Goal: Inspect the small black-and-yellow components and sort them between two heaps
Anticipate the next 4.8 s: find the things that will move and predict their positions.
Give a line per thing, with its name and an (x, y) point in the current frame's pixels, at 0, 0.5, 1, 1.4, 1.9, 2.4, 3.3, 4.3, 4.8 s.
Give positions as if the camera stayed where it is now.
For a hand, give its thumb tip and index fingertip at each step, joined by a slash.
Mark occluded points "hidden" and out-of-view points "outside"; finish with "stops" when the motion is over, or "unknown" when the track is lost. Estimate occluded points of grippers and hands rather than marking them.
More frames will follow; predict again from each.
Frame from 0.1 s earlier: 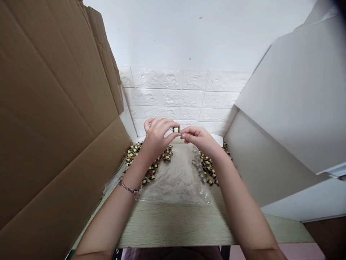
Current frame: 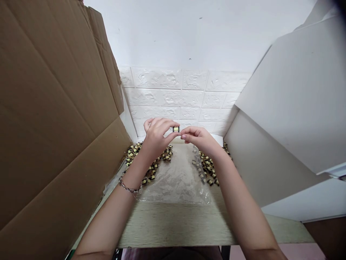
left hand: (179, 132)/(179, 128) (180, 133)/(178, 127) (179, 133)/(178, 128) (180, 134)/(179, 129) (178, 133)/(177, 128) (178, 133)/(177, 129) (178, 137)/(178, 132) (182, 137)/(181, 133) (184, 137)/(183, 133)
right hand: (182, 136)/(180, 137) (183, 137)/(181, 138) (182, 139)/(179, 140) (184, 137)/(181, 139) (186, 133)/(185, 135) (183, 132)/(182, 136) (183, 135)/(181, 138) (187, 133)/(187, 139) (185, 135)/(184, 139)

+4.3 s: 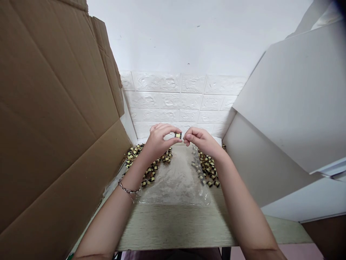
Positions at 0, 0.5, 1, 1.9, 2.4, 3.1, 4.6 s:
small black-and-yellow component: (178, 135) (180, 136) (171, 128) (173, 131) (175, 134) hidden (176, 137)
left hand: (182, 139)/(181, 135) (183, 139)/(182, 135) (176, 131)/(172, 127) (177, 135)/(175, 129) (179, 138)/(177, 132) unknown
right hand: (186, 135)/(186, 141) (184, 137)/(183, 141) (187, 132)/(183, 132) (183, 136)/(181, 137) (187, 134)/(185, 136) (182, 136)/(181, 138) (183, 140)/(183, 145)

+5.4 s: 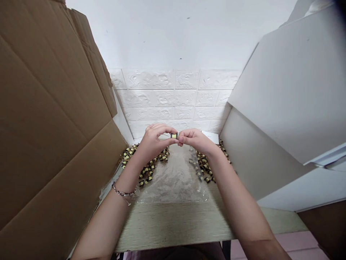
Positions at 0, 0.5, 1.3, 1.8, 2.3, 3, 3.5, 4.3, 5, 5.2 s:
small black-and-yellow component: (174, 136) (174, 135) (168, 129) (172, 130) (180, 128) (171, 137) (164, 130) (167, 132) (166, 132) (169, 135)
left hand: (178, 139)/(176, 136) (178, 138)/(177, 133) (173, 134)/(169, 125) (176, 135)/(172, 122) (174, 141)/(173, 123) (172, 141)/(175, 133) (170, 134)/(167, 127) (171, 135)/(170, 129) (169, 135)/(168, 131) (171, 138)/(172, 134)
right hand: (178, 139)/(180, 145) (178, 137)/(177, 143) (174, 133)/(173, 136) (175, 132)/(171, 127) (181, 124)/(176, 127) (171, 130)/(167, 135) (176, 130)/(172, 130) (179, 129)/(177, 131) (183, 125)/(180, 128) (178, 131)/(177, 134)

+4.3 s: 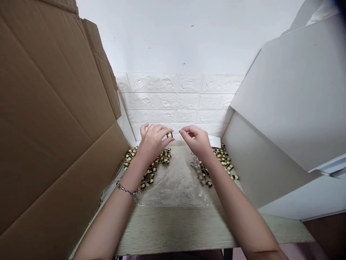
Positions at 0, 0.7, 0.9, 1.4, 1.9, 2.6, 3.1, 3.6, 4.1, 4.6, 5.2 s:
left hand: (173, 138)/(172, 133) (172, 138)/(171, 134) (174, 141)/(174, 137) (175, 143)/(177, 140) (174, 144)/(176, 140) (174, 142)/(174, 137) (174, 141)/(175, 136) (174, 140)/(174, 136) (176, 138)/(172, 132) (177, 136)/(176, 132) (176, 135)/(180, 137)
right hand: (182, 132)/(179, 134) (186, 128)/(183, 131) (181, 135)/(179, 137) (178, 139)/(178, 143) (181, 138)/(179, 142) (186, 135)/(185, 138) (185, 139)/(183, 137) (186, 133)/(185, 135) (182, 136)/(178, 133) stops

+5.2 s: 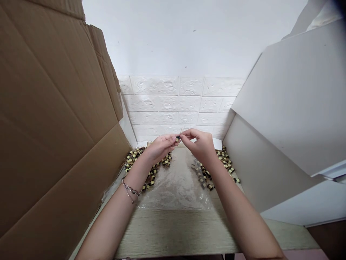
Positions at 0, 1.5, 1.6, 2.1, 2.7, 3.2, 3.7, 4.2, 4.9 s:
small black-and-yellow component: (178, 138) (176, 136) (177, 136) (177, 136) (175, 135) (173, 133) (175, 134) (176, 137) (176, 137)
left hand: (178, 137)/(181, 139) (176, 135)/(178, 138) (176, 135)/(178, 137) (177, 136)/(178, 137) (176, 134)/(178, 137) (173, 134)/(173, 132) (176, 137)/(175, 132) (176, 140)/(177, 137) (177, 137)/(180, 139)

